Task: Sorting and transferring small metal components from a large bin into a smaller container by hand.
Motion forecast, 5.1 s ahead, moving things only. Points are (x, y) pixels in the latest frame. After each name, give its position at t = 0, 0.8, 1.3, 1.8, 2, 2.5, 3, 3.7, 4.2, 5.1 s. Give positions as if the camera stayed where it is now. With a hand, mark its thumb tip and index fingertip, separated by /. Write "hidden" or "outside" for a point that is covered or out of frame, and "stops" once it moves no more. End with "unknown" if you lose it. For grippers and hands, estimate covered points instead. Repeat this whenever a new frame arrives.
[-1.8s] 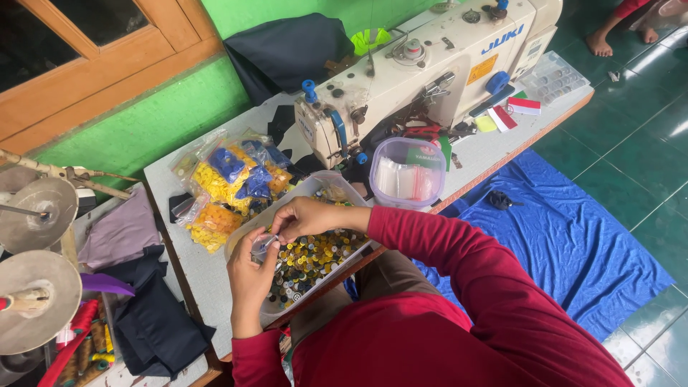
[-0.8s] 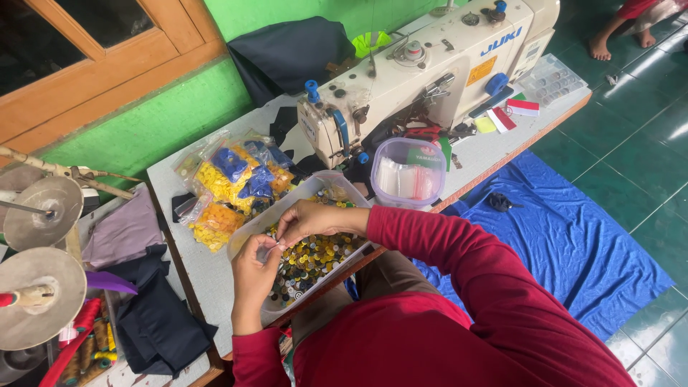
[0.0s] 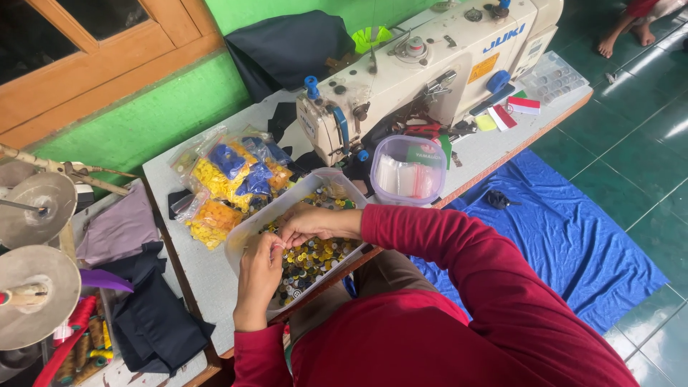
small clear zip bag: (276, 250) (267, 250) (264, 250) (263, 247) (262, 248) (265, 248) (262, 243) (250, 242) (252, 239) (257, 249)
left hand: (281, 247)/(279, 244) (272, 245)/(271, 240) (273, 243)/(271, 240) (284, 246)/(247, 218) (281, 247)/(250, 223) (287, 250)/(242, 217) (272, 240)/(259, 222) (261, 236)/(249, 224) (264, 236)/(251, 223) (282, 251)/(262, 237)
right hand: (278, 243)/(278, 237) (270, 245)/(272, 238) (269, 245)/(272, 239) (317, 219)/(314, 212) (326, 203)/(326, 199) (285, 232)/(261, 240) (267, 234)/(262, 237) (310, 190)/(320, 197) (312, 209)/(316, 207) (261, 244)/(266, 247)

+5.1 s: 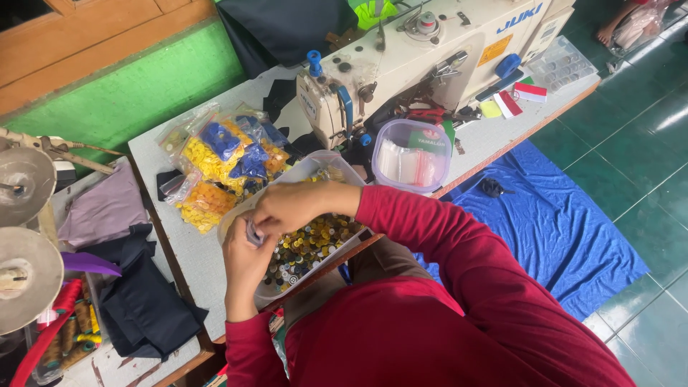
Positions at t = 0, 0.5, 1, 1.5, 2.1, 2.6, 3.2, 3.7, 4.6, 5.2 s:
small clear zip bag: (254, 233) (239, 225) (246, 225) (247, 226) (248, 226) (248, 225) (248, 225) (248, 225) (257, 221) (249, 224)
left hand: (279, 236)/(259, 221) (258, 223)/(234, 212) (260, 222)/(241, 211) (263, 223)/(244, 214) (264, 222)/(244, 214) (264, 221)/(245, 214) (265, 222)/(247, 216) (265, 223)/(247, 215) (274, 224)/(253, 215) (257, 218)/(244, 212)
right hand: (259, 228)/(264, 231) (297, 230)/(294, 227) (296, 219)/(290, 222) (332, 243)/(335, 245) (297, 220)/(291, 230) (301, 225)/(297, 230) (301, 233)/(295, 234) (300, 212)/(291, 213) (255, 200)/(254, 201) (262, 211)/(263, 216)

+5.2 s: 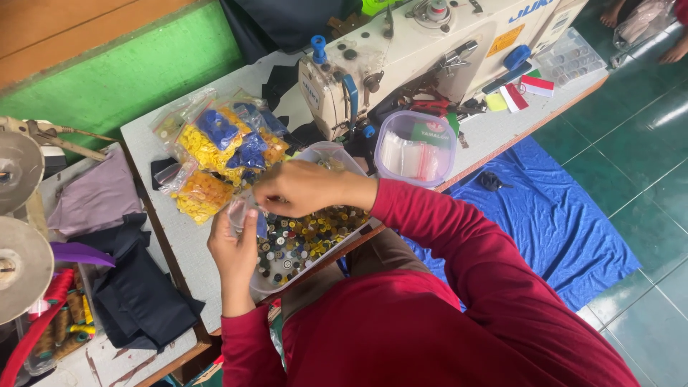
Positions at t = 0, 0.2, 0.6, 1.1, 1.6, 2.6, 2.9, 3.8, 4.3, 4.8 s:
right hand: (260, 203)/(260, 208) (294, 242)/(296, 244) (291, 239)/(291, 237) (276, 243)/(278, 252) (285, 244)/(288, 246) (311, 247)/(281, 238) (305, 189)/(296, 195) (293, 216)/(286, 222) (294, 227)/(290, 226) (241, 206)/(238, 208)

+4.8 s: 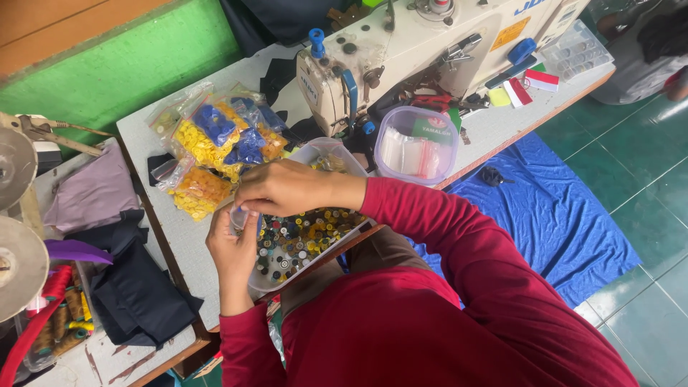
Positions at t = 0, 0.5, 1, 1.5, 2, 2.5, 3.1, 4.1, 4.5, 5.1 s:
right hand: (240, 204)/(237, 206) (328, 231)/(323, 232) (321, 233)/(316, 234) (318, 228)/(319, 227) (306, 201)/(300, 204) (306, 192)/(301, 201) (269, 194)/(267, 195) (320, 208)/(307, 184) (317, 208)/(303, 201) (294, 204)/(280, 204)

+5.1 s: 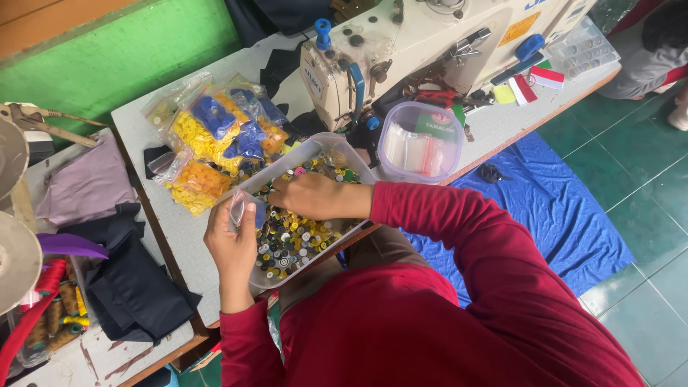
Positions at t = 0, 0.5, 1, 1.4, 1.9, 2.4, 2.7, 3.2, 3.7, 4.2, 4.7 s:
left hand: (253, 201)/(240, 195) (251, 202)/(240, 196) (251, 202)/(239, 196) (236, 204)/(227, 195) stops
right hand: (294, 199)/(280, 199) (308, 184)/(299, 182) (311, 172)/(305, 176) (289, 196)/(272, 187) (335, 232)/(336, 235) (323, 193)/(319, 191) (338, 214)/(333, 210) (319, 184)/(309, 191) (333, 189)/(332, 183) (311, 188)/(303, 192) (307, 180)/(289, 190)

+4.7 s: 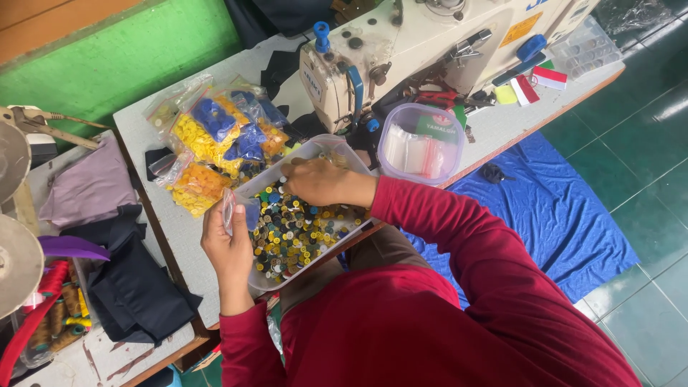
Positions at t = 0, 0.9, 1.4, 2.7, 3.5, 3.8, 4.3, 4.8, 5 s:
small clear zip bag: (235, 212) (233, 212) (233, 211) (235, 212) (245, 218) (248, 217) (250, 221) (229, 202) (225, 204)
left hand: (239, 205)/(231, 196) (235, 206)/(227, 194) (235, 205)/(227, 193) (237, 205)/(228, 191) (260, 207)/(253, 216) (268, 208)/(255, 218) (264, 208)/(255, 205) (226, 203)/(223, 185) (221, 199)/(218, 184)
right hand: (308, 181)/(290, 191) (303, 196)/(294, 200) (317, 228)/(323, 217) (298, 220)/(295, 216) (279, 204)/(283, 203) (265, 192)/(261, 196) (268, 209)/(258, 207) (290, 193)/(268, 202) (266, 234)/(240, 222)

